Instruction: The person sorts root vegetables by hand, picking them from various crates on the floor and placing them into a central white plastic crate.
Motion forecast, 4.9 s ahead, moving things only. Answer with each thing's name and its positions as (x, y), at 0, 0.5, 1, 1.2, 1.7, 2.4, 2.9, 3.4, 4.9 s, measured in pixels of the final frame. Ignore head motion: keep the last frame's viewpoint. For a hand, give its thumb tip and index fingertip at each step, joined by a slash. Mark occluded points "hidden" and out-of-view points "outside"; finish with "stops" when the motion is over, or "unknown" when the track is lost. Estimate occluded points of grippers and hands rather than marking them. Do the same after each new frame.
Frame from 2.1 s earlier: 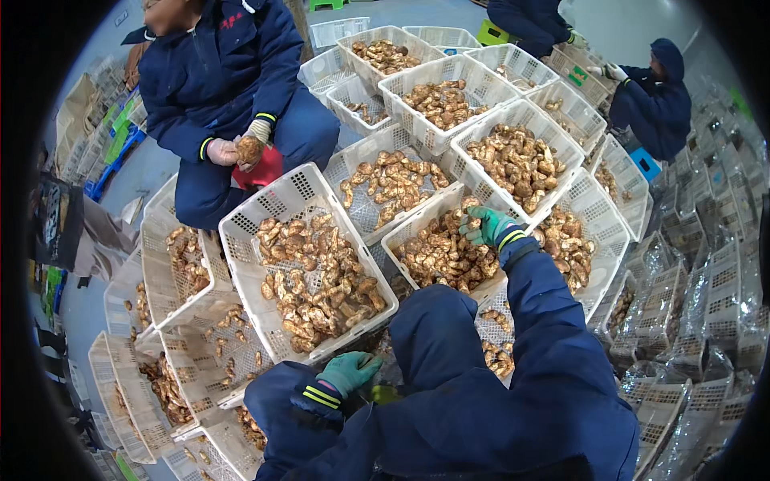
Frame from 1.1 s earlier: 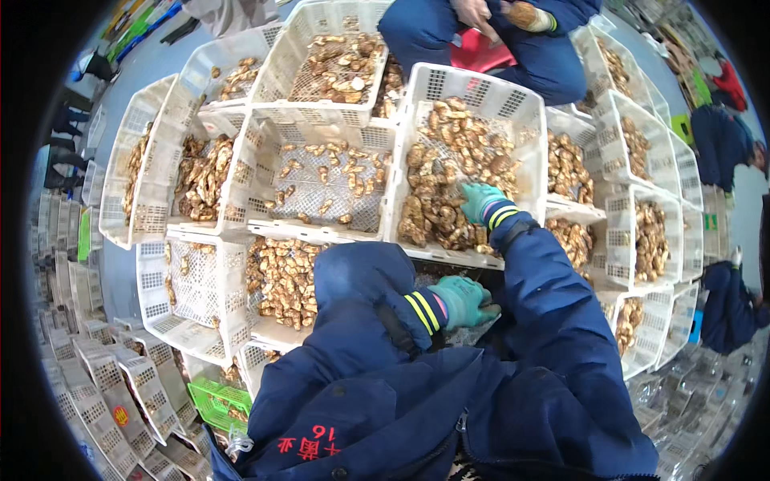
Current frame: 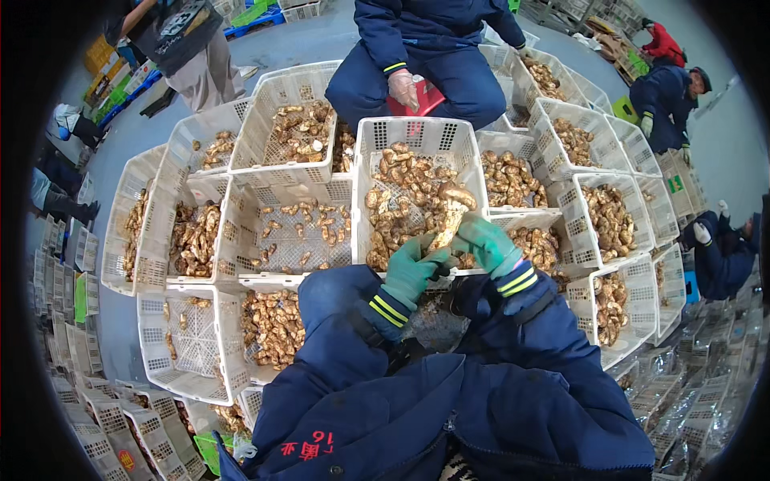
large mushroom with long pale stem: (450, 214) (522, 198) hidden hidden hidden hidden hidden hidden hidden
dark brown-capped mushroom: hidden hidden hidden hidden hidden (426, 244) (470, 223) (560, 240) hidden
left hand: (445, 253)/(441, 242) (429, 249)/(430, 243) (437, 252)/(440, 249) (441, 254)/(438, 247) (448, 242)/(442, 234) (430, 250)/(421, 241) (434, 259)/(435, 257) (427, 259)/(430, 253) (429, 242)/(426, 227)
right hand: (464, 237)/(458, 220) (518, 196)/(505, 198) (538, 197)/(536, 182) (450, 237)/(455, 228) (468, 221)/(466, 215) (443, 248)/(437, 252) (473, 242)/(465, 238) (567, 234)/(564, 236) (445, 212)/(431, 209)

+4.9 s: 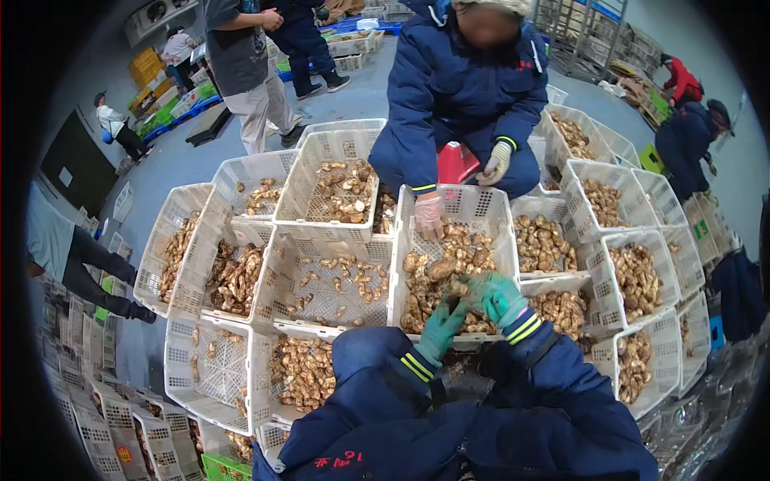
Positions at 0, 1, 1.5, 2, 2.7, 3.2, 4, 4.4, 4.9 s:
brown mushroom: (455, 287) (500, 292) (629, 284) hidden hidden hidden hidden hidden hidden
tan mushroom: hidden hidden hidden hidden (490, 292) (477, 311) (646, 273) hidden hidden
left hand: (464, 310)/(463, 295) (468, 314)/(463, 299) (454, 317)/(458, 313) (441, 303)/(435, 289) (455, 303)/(459, 300) (476, 314)/(478, 321) (487, 372)/(483, 365) stops
right hand: (481, 282)/(468, 278) (509, 292)/(508, 296) (638, 279)/(631, 278) (489, 298)/(492, 295) (505, 295)/(494, 273) (489, 319)/(481, 305) (650, 269)/(640, 266) (496, 287)/(492, 282) (480, 294)/(488, 291)

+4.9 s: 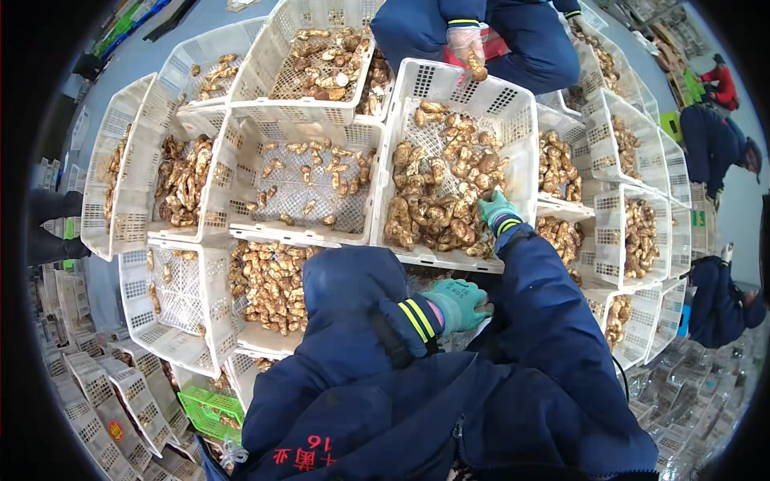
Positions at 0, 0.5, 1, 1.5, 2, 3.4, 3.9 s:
mushroom with wide cap and white underside: hidden (487, 208) (466, 214) (457, 223) (476, 224) hidden hidden
left hand: (486, 315)/(481, 301) (493, 298)/(481, 291) (466, 226)/(480, 239) (446, 249)/(457, 237) (469, 258)/(474, 246) (241, 368)/(252, 351) (441, 272)/(452, 269)
right hand: (475, 202)/(484, 200) (504, 197)/(507, 192) (500, 266)/(498, 245) (457, 268)/(474, 226) (469, 269)/(464, 247) (504, 181)/(500, 174) (414, 197)/(409, 175)

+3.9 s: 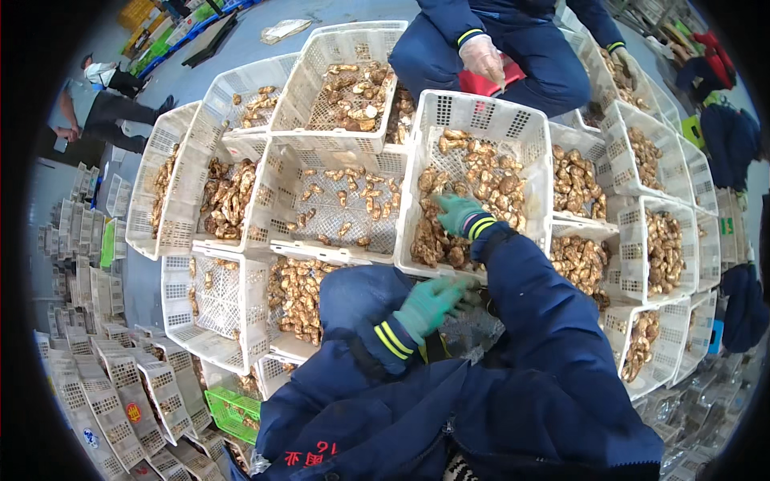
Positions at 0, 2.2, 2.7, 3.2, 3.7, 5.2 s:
brown-capped mushroom: hidden hidden hidden hidden (453, 226) (625, 224)
left hand: (459, 282)/(470, 280) (466, 305)/(463, 297) (485, 326)/(469, 319) (483, 330)/(475, 320) (487, 315)/(475, 312) (481, 306)/(481, 290)
right hand: (442, 217)/(438, 197) (619, 251)/(619, 248) (594, 205)/(587, 195) (450, 227)/(457, 214) (451, 228)/(461, 221) (619, 236)/(616, 226)

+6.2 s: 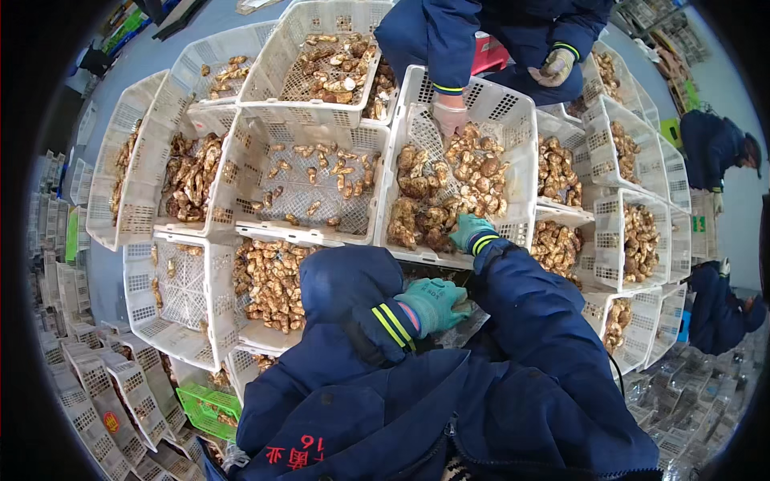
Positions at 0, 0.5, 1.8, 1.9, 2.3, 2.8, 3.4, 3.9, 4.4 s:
mushroom with thick pale stem: hidden (507, 231) (566, 220) (610, 241) (605, 318) hidden hidden hidden hidden
cream-stemmed mushroom: hidden hidden hidden hidden hidden hidden hidden (467, 207) (470, 226)
left hand: (467, 312)/(458, 299) (473, 253)/(478, 241) (451, 260)/(441, 250) (443, 262)/(434, 253) (436, 268)/(426, 260) (444, 291)/(444, 279) (482, 301)/(459, 305) (449, 225)/(440, 207) (471, 241)/(474, 250)
right hand: (454, 233)/(464, 226) (534, 204)/(502, 209) (553, 244)/(560, 254) (594, 251)/(593, 256) (603, 315)/(599, 322) (612, 299)/(614, 297) (474, 228)/(479, 228) (489, 209)/(482, 196) (493, 239)/(487, 222)

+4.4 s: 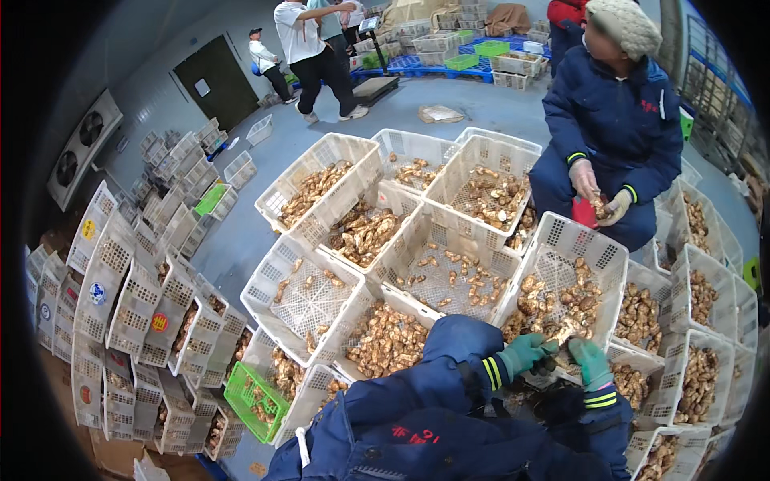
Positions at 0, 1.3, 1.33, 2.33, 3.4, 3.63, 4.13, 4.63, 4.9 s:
cream-stemmed mushroom: (562, 335) (654, 395) (657, 397) hidden hidden hidden hidden hidden hidden
large mushroom with broad dark cap: hidden hidden hidden hidden (550, 310) (555, 314) (670, 336) (710, 406) hidden
left hand: (559, 343)/(559, 353) (535, 388)/(535, 384) (534, 387)/(534, 383) (537, 410)/(528, 406) (545, 338)/(554, 335) (543, 347)/(546, 330) (541, 350)/(544, 341) (555, 365)/(554, 361) (544, 370)/(545, 365)
right hand: (575, 351)/(575, 338) (657, 394)/(656, 389) (661, 394)/(656, 392) (519, 324)/(527, 313) (564, 357)/(569, 345) (553, 338)/(552, 336) (666, 339)/(664, 331) (715, 402)/(711, 399) (711, 366)/(706, 364)

